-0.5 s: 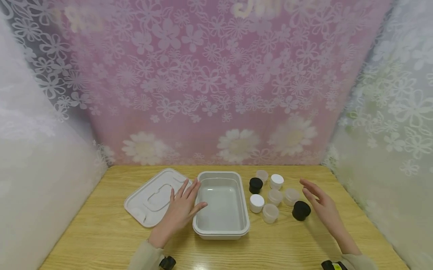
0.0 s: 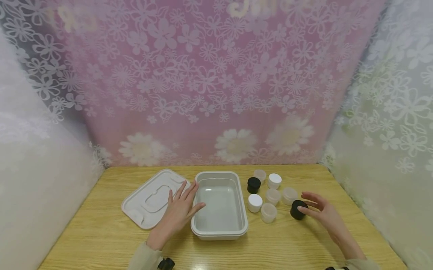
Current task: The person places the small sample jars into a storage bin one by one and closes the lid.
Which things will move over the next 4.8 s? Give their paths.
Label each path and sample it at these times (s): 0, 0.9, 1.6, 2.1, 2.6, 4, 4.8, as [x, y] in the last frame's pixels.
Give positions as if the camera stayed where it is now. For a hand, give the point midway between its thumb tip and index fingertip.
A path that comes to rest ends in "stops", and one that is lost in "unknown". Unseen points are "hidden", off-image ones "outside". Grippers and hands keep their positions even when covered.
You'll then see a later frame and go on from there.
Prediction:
small black jar: [298, 210] [298, 198] [281, 188] [253, 184] [225, 196] [205, 224] [205, 225]
right hand: [305, 198] [301, 194] [285, 183] [256, 181] [229, 193] [208, 218] [228, 192]

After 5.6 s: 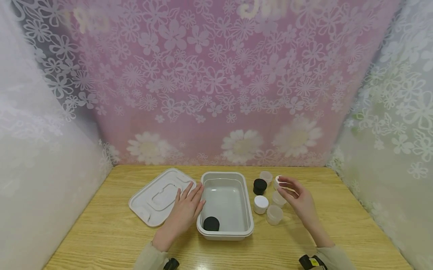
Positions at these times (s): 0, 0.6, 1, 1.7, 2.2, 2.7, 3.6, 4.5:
small translucent jar: [296, 198] [296, 198] [296, 198] [293, 186] [272, 183] [256, 182] [225, 194] [214, 208]
right hand: [283, 183] [300, 190] [300, 196] [297, 183] [276, 180] [260, 180] [229, 192] [220, 207]

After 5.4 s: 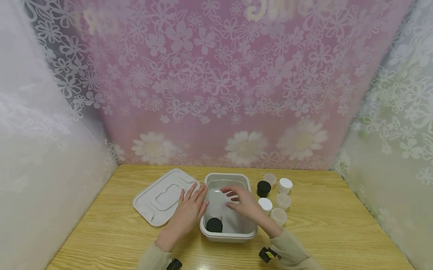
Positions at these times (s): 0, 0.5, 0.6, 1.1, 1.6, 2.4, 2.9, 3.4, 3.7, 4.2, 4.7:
small translucent jar: [278, 217] [278, 217] [278, 217] [278, 217] [278, 217] [278, 217] [281, 210] [280, 201] [274, 194] [256, 186] [237, 186]
right hand: [228, 197] [252, 186] [257, 186] [275, 194] [282, 205] [281, 215] [284, 207] [282, 197] [277, 191] [260, 183] [241, 184]

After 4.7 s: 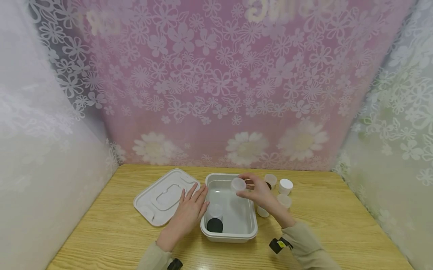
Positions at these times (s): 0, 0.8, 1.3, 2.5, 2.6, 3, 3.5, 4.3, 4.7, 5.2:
small translucent jar: [237, 186] [225, 194] [221, 198] [215, 198] stops
small translucent jar: [285, 201] [285, 201] [285, 201] [285, 201] [285, 201] [285, 201] [285, 201] [284, 203] [286, 198] [277, 186]
right hand: [242, 184] [229, 192] [224, 197] [233, 183] [237, 182] [251, 179] [279, 184] [287, 198] [288, 195] [280, 183]

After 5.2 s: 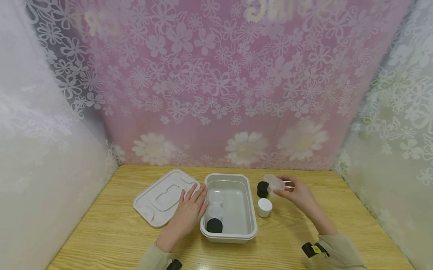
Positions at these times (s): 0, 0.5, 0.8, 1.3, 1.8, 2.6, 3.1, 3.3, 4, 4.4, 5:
small translucent jar: [276, 186] [256, 179] [242, 177] [230, 183] [227, 190] [223, 190] [219, 188] stops
right hand: [280, 183] [259, 176] [246, 175] [233, 182] [229, 189] [230, 189] [226, 188] [225, 188] [233, 182] [240, 181] [262, 183]

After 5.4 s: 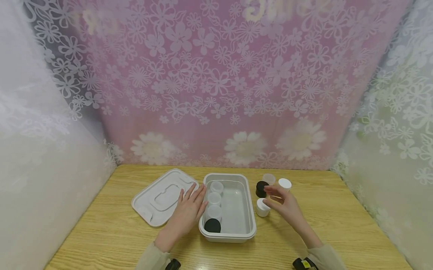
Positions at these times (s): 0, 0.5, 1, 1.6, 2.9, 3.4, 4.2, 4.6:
small white jar: [262, 208] [263, 207] [267, 197] [257, 186] [231, 220] [232, 226] stops
right hand: [268, 193] [268, 203] [272, 194] [262, 182] [237, 218] [239, 226] [237, 198] [250, 185]

